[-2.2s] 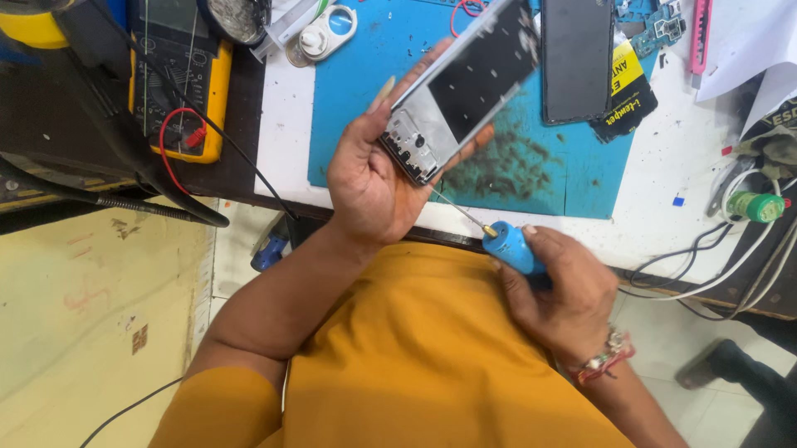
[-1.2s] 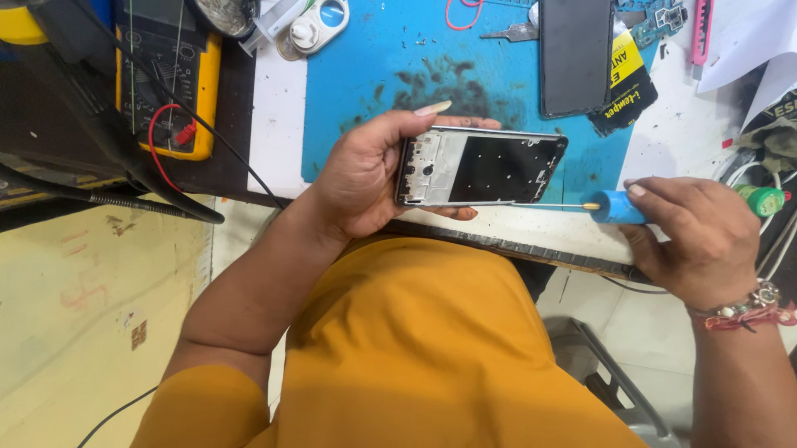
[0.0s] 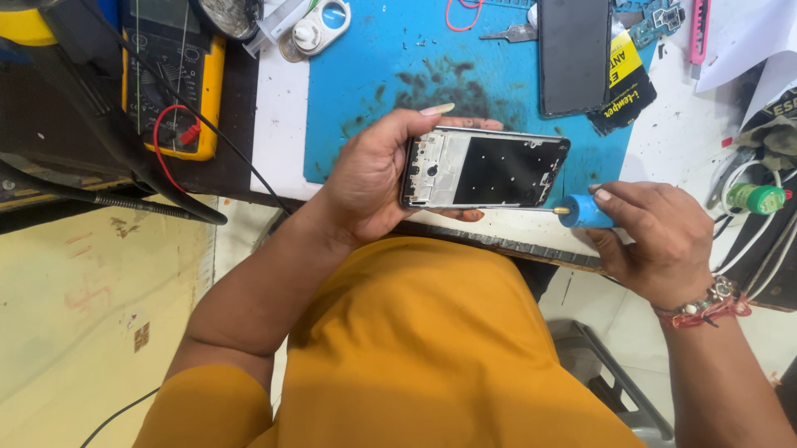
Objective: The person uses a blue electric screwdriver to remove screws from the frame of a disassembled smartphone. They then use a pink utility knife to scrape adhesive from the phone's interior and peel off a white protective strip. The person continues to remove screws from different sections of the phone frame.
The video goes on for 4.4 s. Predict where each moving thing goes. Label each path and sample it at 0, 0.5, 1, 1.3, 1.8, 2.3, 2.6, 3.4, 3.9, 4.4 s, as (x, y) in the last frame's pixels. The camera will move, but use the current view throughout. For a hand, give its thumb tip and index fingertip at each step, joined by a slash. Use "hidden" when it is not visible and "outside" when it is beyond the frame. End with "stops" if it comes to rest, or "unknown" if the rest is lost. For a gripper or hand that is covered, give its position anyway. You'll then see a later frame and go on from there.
blue electric screwdriver: (590, 212) (572, 209) (556, 205) (546, 204) (533, 205) (589, 201) (619, 205) (596, 209) (578, 205) (563, 201)
left hand: (428, 112)/(496, 126) (428, 112)/(493, 126) (427, 110)/(487, 114) (426, 107)/(487, 114) (427, 110)/(495, 111) (419, 107)/(488, 122) (409, 101)/(481, 117) (413, 105)/(481, 119) (416, 104)/(484, 119) (414, 102)/(484, 107)
right hand: (585, 218)/(602, 197) (571, 214)/(586, 194) (559, 211)/(570, 193) (553, 212)/(558, 189) (539, 211)/(546, 189) (595, 204)/(602, 186) (622, 207)/(633, 190) (591, 217)/(609, 196) (580, 209)/(593, 191) (567, 204)/(578, 188)

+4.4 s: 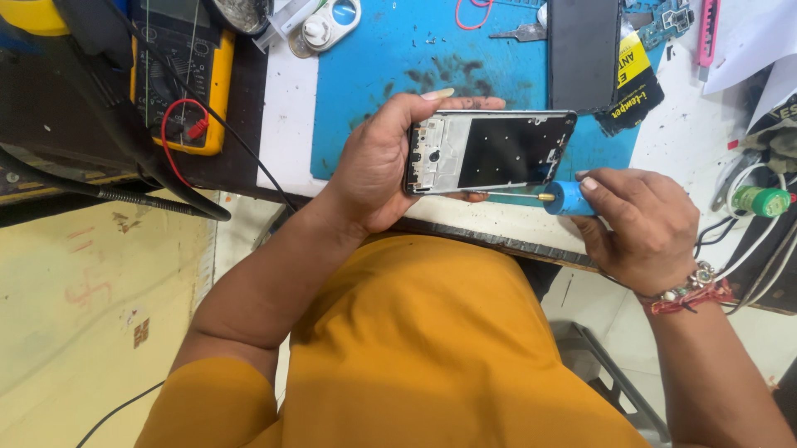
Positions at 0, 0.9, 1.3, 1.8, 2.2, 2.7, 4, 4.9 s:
disassembled smartphone frame: (488, 151) (491, 119) (499, 84) (498, 115) (384, 51) (354, 54) (372, 61) (390, 68)
blue electric screwdriver: (573, 199) (536, 203) (513, 183) (531, 172) (514, 228) (489, 236) (480, 226) (473, 217)
left hand: (428, 95)/(498, 102) (409, 90)/(487, 72) (417, 125)/(451, 44) (397, 55)/(544, 87) (251, 75)/outside (219, 107)/outside (248, 126)/(390, 19) (276, 120)/(412, 24)
right hand: (577, 203)/(588, 186) (536, 214)/(553, 188) (528, 180)/(510, 144) (516, 202)/(533, 158) (496, 243)/(525, 212) (472, 251)/(497, 229) (464, 244)/(490, 220) (460, 238)/(483, 210)

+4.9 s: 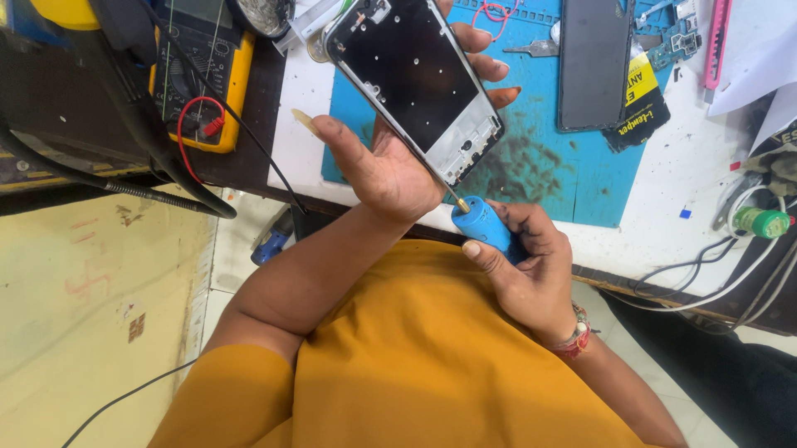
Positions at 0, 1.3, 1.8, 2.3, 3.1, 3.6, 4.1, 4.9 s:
disassembled smartphone frame: (415, 85) (396, 82) (398, 81) (425, 104) (448, 120) (426, 94) (425, 73) (429, 85)
blue electric screwdriver: (483, 228) (478, 215) (462, 221) (471, 227) (475, 228) (495, 243) (521, 249) (497, 235)
left hand: (303, 129)/(437, 44) (315, 96)/(422, 20) (320, 100)/(424, 21) (354, 131)/(448, 50) (388, 150)/(465, 65) (339, 100)/(448, 44) (323, 69)/(445, 18) (359, 121)/(443, 32)
right hand: (470, 248)/(493, 221) (474, 239)/(480, 203) (459, 242)/(464, 205) (466, 251)/(483, 222) (469, 254)/(487, 225) (479, 260)/(503, 232) (501, 260)/(532, 234) (478, 256)/(501, 224)

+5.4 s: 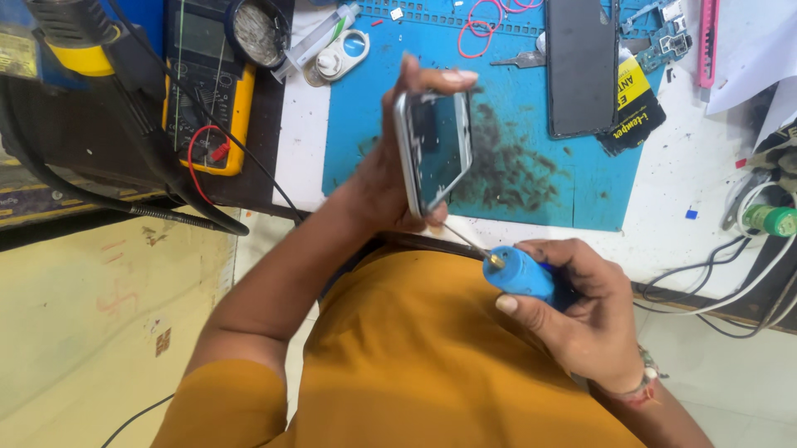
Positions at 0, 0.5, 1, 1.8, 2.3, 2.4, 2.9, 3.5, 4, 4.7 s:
disassembled smartphone frame: (436, 147) (468, 109) (468, 105) (450, 93) (449, 96) (449, 95) (447, 97) (449, 97) (451, 97) (461, 99)
blue electric screwdriver: (522, 275) (527, 279) (519, 277) (509, 263) (502, 260) (502, 260) (498, 257) (490, 255) (486, 252) (480, 251)
left hand: (449, 234)/(418, 58) (486, 195)/(436, 114) (492, 182)/(431, 114) (488, 163)/(423, 118) (487, 159)/(425, 125) (487, 159)/(425, 125) (487, 160)/(425, 126) (488, 160)/(430, 127) (490, 154)/(436, 126) (491, 155)/(442, 123)
right hand: (508, 304)/(522, 263) (508, 296)/(538, 265) (501, 296)/(524, 266) (495, 282)/(511, 255) (489, 280)/(506, 255) (487, 280)/(504, 255) (485, 276)/(502, 253) (477, 274)/(494, 248) (473, 274)/(490, 244) (468, 273)/(484, 241)

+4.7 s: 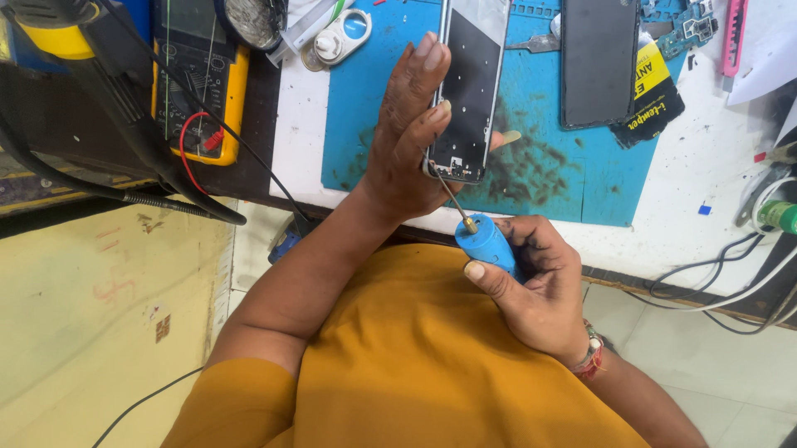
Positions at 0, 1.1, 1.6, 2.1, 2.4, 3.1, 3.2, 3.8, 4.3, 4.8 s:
disassembled smartphone frame: (470, 85) (477, 94) (472, 182) (476, 190) (475, 191) (482, 193) (481, 192) (478, 183) (466, 160) (440, 141)
blue electric screwdriver: (487, 245) (507, 239) (615, 202) (625, 209) (623, 213) (643, 214) (639, 212) (613, 229) (575, 250) (706, 197)
left hand: (500, 145)/(451, 112) (508, 164)/(447, 79) (428, 109)/(521, 143) (442, 118)/(531, 145) (439, 120)/(525, 141) (448, 122)/(532, 137) (446, 121)/(531, 134) (441, 119)/(523, 134) (416, 95)/(502, 105) (415, 93)/(474, 82)
right hand: (475, 268)/(490, 235) (503, 257)/(507, 226) (582, 208)/(635, 191) (593, 206)/(644, 188) (589, 211)/(638, 192) (608, 216)/(669, 198) (609, 214)/(667, 197) (589, 228)/(631, 210) (560, 253)/(592, 232) (676, 205)/(719, 201)

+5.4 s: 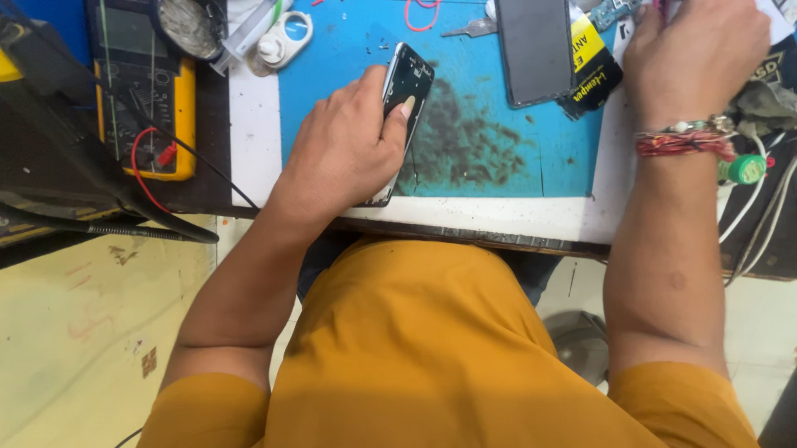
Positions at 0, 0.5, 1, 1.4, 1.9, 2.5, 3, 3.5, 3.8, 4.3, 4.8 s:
pink utility knife: (660, 10) (530, 77) (497, 94) (481, 123) (486, 106) (449, 174) (434, 217) (498, 111) (493, 102) (491, 105) (487, 111)
right hand: (661, 20)/(676, 9) (491, 70)/(519, 65) (462, 85)/(467, 85) (448, 108)/(453, 104) (458, 95)/(464, 82) (423, 163)/(430, 158) (409, 221)/(407, 214) (473, 96)/(479, 84) (466, 88)/(474, 79) (465, 88)/(472, 83) (459, 93)/(464, 93)

